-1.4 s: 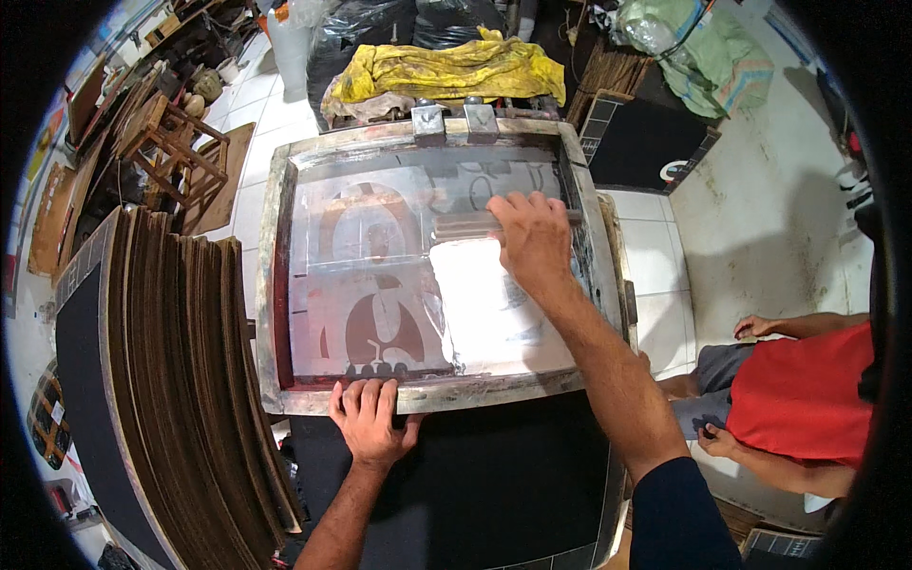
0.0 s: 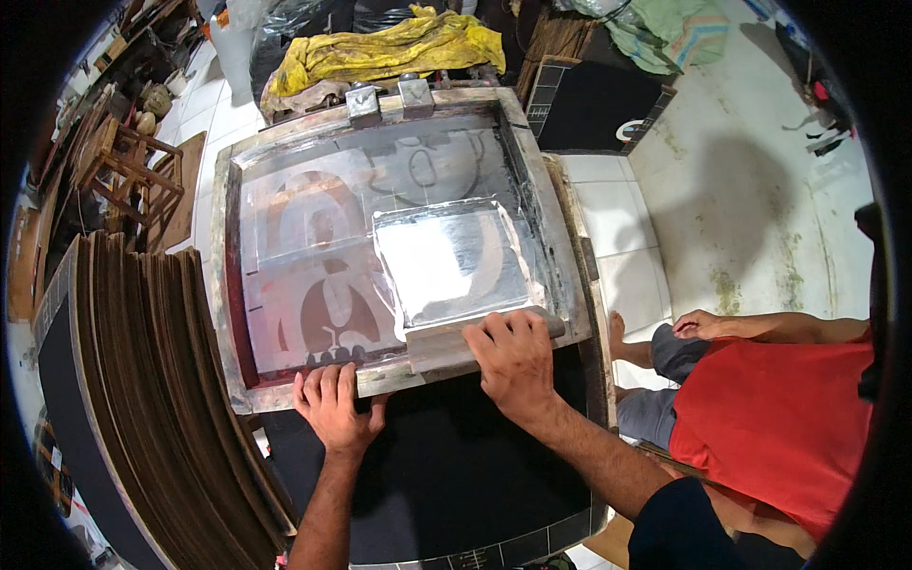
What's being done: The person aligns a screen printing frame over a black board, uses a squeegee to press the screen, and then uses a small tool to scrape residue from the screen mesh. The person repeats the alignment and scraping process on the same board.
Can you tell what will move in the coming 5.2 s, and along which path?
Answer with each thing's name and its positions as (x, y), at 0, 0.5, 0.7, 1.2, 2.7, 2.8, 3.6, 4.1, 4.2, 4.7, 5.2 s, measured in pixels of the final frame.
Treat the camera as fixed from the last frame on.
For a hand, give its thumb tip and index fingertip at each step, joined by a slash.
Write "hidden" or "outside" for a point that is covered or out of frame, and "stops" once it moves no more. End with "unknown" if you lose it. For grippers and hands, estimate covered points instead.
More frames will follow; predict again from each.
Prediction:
wooden screen printing frame: (388, 249) (395, 244) (396, 244) (400, 243) (323, 125) (321, 125) (338, 221) (300, 55) (304, 45) (317, 20) (387, 310)
wooden squeegee: (476, 339) (483, 328) (484, 327) (487, 312) hidden hidden (460, 15) hidden hidden hidden (499, 375)
left hand: (377, 393)/(350, 364) (387, 386)/(347, 359) (391, 385)/(346, 359) (394, 384)/(349, 356) outside outside (482, 566)/(506, 546) (437, 431)/(443, 417) (437, 407)/(436, 397) (432, 385)/(426, 381) (375, 454)/(391, 391)
right hand: (490, 344)/(474, 332) (490, 330)/(481, 315) (496, 336)/(481, 318) (502, 317)/(490, 301) outside outside (296, 107)/outside unknown

